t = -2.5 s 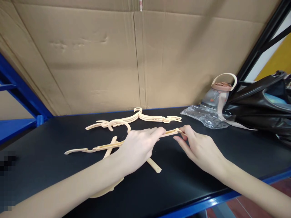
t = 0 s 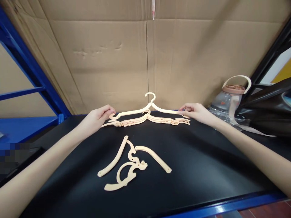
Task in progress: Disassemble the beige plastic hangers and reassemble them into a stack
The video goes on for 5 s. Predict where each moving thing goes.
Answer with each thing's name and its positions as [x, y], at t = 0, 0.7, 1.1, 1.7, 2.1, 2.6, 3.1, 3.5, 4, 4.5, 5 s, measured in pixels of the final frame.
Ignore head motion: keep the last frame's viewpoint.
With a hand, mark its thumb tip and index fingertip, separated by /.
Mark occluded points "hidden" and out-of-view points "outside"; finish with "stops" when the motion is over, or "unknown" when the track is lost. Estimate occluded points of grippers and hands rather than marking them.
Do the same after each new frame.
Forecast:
assembled beige plastic hanger: [150, 105] [147, 107] [147, 114] stops
left hand: [114, 110]/[114, 116] [117, 121]/[117, 119] [116, 123]/[115, 120] [116, 129]/[117, 120] [117, 126]/[117, 119] [119, 127]/[116, 122] [119, 127]/[115, 120] [119, 126]/[114, 123] [122, 124]/[120, 119] [123, 122]/[123, 121] [122, 123]/[122, 121]
right hand: [179, 113]/[179, 113] [180, 114]/[182, 114] [175, 118]/[177, 118] [177, 121]/[177, 117] [178, 124]/[177, 118] [177, 124]/[177, 119] [178, 124]/[177, 118] [178, 123]/[178, 119] [175, 121]/[175, 119] stops

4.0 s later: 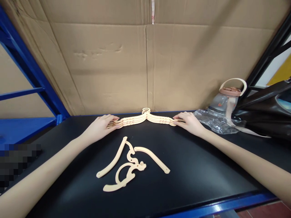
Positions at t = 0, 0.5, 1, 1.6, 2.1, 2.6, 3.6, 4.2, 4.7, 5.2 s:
beige hanger arm: [153, 156] [153, 156] [153, 156] [153, 156] [153, 156] [153, 156] [153, 156] [153, 156] [153, 149] [152, 140]
beige hanger arm: [115, 160] [115, 160] [115, 160] [115, 160] [115, 160] [115, 160] [115, 160] [115, 160] [129, 154] [113, 151]
left hand: [121, 125]/[119, 120] [122, 123]/[122, 122] [122, 124]/[121, 122] [121, 124]/[119, 123] [119, 127]/[118, 122] [134, 121]/[131, 115] [147, 118]/[141, 122] [119, 128]/[110, 133] [128, 157]/[124, 162] [109, 154]/[108, 158]
right hand: [174, 122]/[173, 121] [175, 121]/[175, 121] [173, 122]/[173, 121] [173, 122]/[172, 122] [173, 123]/[173, 120] [165, 120]/[166, 116] [150, 118]/[159, 125] [166, 126]/[164, 121] [163, 163]/[159, 158] [146, 174]/[149, 163]

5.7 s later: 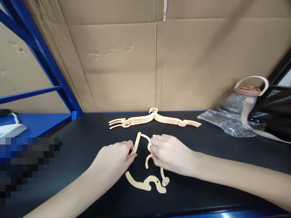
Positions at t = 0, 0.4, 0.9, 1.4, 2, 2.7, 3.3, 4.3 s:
beige hanger hook: [150, 157] [179, 126] [182, 123] [189, 117] [158, 121] [158, 140] [181, 124] [179, 125]
beige hanger arm: [162, 170] [162, 170] [162, 170] [162, 170] [173, 146] [173, 139] [140, 126] [146, 142]
beige hanger arm: [134, 151] [136, 150] [141, 136] stops
beige notched hanger end piece: [146, 184] [146, 184] [156, 172] [157, 169] stops
left hand: [132, 153]/[129, 156] [133, 151]/[126, 156] [143, 174]/[151, 172] [158, 171]/[159, 168] [160, 139]/[159, 139] [156, 132]/[156, 134] [153, 126]/[148, 129] [166, 155]/[166, 142]
right hand: [155, 152]/[158, 156] [180, 125]/[182, 128] [181, 124]/[179, 123] [181, 122]/[187, 120] [175, 128]/[174, 126] [175, 138]/[171, 140] [173, 141]/[172, 138] [173, 142]/[172, 143]

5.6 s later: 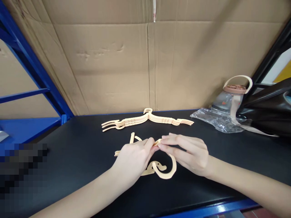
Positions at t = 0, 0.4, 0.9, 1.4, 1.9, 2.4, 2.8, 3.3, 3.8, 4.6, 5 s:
beige hanger hook: [170, 175] [171, 174] [175, 137] [171, 127] [135, 107] [135, 110] [115, 103] [122, 102] [147, 112] [161, 125] [163, 127]
beige hanger arm: [136, 149] [135, 148] [135, 146] [136, 148] [123, 135] [121, 138] [113, 134] [121, 135] [141, 140] [136, 146] [133, 144]
beige hanger arm: [132, 139] [132, 139] [132, 139] [132, 139] [132, 139] [132, 139] [127, 157] [151, 135] [168, 134] [170, 135] [170, 136]
left hand: [157, 146]/[149, 152] [155, 144]/[147, 150] [153, 144]/[147, 149] [156, 146]/[155, 151] [137, 122]/[140, 119] [133, 124]/[139, 118] [120, 116]/[124, 109] [126, 113]/[133, 115] [149, 129]/[152, 133] [155, 145]/[158, 153] [155, 143]/[159, 149]
right hand: [168, 150]/[159, 148] [165, 154]/[156, 149] [165, 144]/[158, 142] [162, 144]/[157, 138] [160, 159]/[154, 153] [157, 159]/[151, 154] [132, 151]/[128, 151] [150, 140]/[148, 142] [165, 139]/[163, 141] [162, 144]/[160, 146] [160, 145]/[160, 148]

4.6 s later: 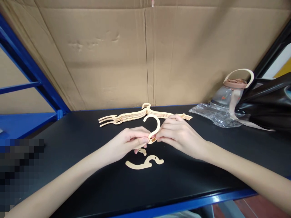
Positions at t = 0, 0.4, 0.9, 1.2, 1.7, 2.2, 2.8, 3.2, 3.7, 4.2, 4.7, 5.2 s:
beige hanger hook: [157, 120] [160, 121] [157, 121] [157, 119] [165, 96] [172, 99] [175, 97] [169, 93] [194, 106] [205, 100] [205, 106] [197, 103]
beige hanger arm: [132, 140] [128, 139] [129, 140] [129, 140] [150, 128] [150, 117] [153, 124] [150, 119] [167, 127] [172, 125] [172, 129] [172, 130]
beige hanger arm: [166, 130] [166, 130] [168, 129] [169, 129] [172, 123] [182, 124] [183, 121] [176, 114] [225, 137] [209, 131] [203, 126] [198, 123]
beige notched hanger end piece: [140, 151] [140, 151] [140, 151] [140, 151] [140, 151] [140, 151] [140, 151] [140, 151] [140, 143] [139, 141] [141, 138] [141, 142]
left hand: [151, 140]/[154, 147] [151, 138]/[156, 144] [151, 135]/[153, 144] [150, 133]/[156, 132] [147, 130]/[149, 123] [140, 123]/[138, 111] [144, 129]/[147, 124] [142, 123]/[145, 121] [146, 136]/[150, 125] [144, 144]/[142, 147] [145, 133]/[144, 140] [148, 141]/[145, 144]
right hand: [158, 139]/[156, 141] [157, 140]/[157, 142] [157, 136]/[158, 139] [157, 135]/[157, 135] [165, 123]/[167, 114] [169, 110]/[168, 118] [168, 111]/[172, 120] [176, 108]/[177, 107] [158, 132]/[154, 125] [164, 128]/[157, 127] [163, 133]/[158, 135] [160, 136]/[157, 140]

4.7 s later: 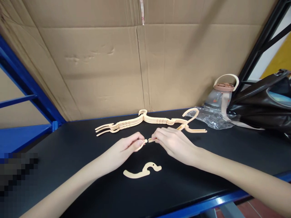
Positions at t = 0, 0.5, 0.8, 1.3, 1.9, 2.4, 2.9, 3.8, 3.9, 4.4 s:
beige hanger hook: [196, 111] [189, 109] [188, 111] [187, 115] [188, 118] [186, 110] [175, 97] [148, 87] stops
beige hanger arm: [168, 134] [168, 135] [167, 136] [167, 137] [168, 136] [166, 138] [154, 131] [138, 118] [137, 117] [134, 117]
beige hanger arm: [196, 131] [191, 127] [187, 124] [186, 119] [189, 117] [192, 131] [187, 124] [166, 106] stops
beige notched hanger end piece: [139, 146] [138, 150] [139, 155] [139, 159] [139, 157] [138, 152] [129, 143] [115, 129] [115, 129] [110, 128]
beige notched hanger end piece: [144, 171] [144, 171] [144, 171] [144, 171] [144, 171] [144, 171] [144, 171] [153, 156] [154, 146] [167, 122]
left hand: [142, 140]/[141, 148] [146, 149]/[143, 152] [147, 154]/[151, 153] [146, 157]/[143, 169] [144, 157]/[141, 166] [137, 154]/[145, 155] [142, 139]/[138, 146] [128, 124]/[125, 130] [126, 124]/[123, 131] [122, 124]/[119, 128]
right hand: [159, 139]/[155, 142] [157, 143]/[154, 146] [156, 148]/[151, 151] [156, 151]/[150, 156] [155, 152]/[150, 157] [154, 146]/[154, 149] [155, 147]/[151, 147] [152, 158]/[155, 156] [153, 153]/[157, 148] [166, 117]/[169, 119]

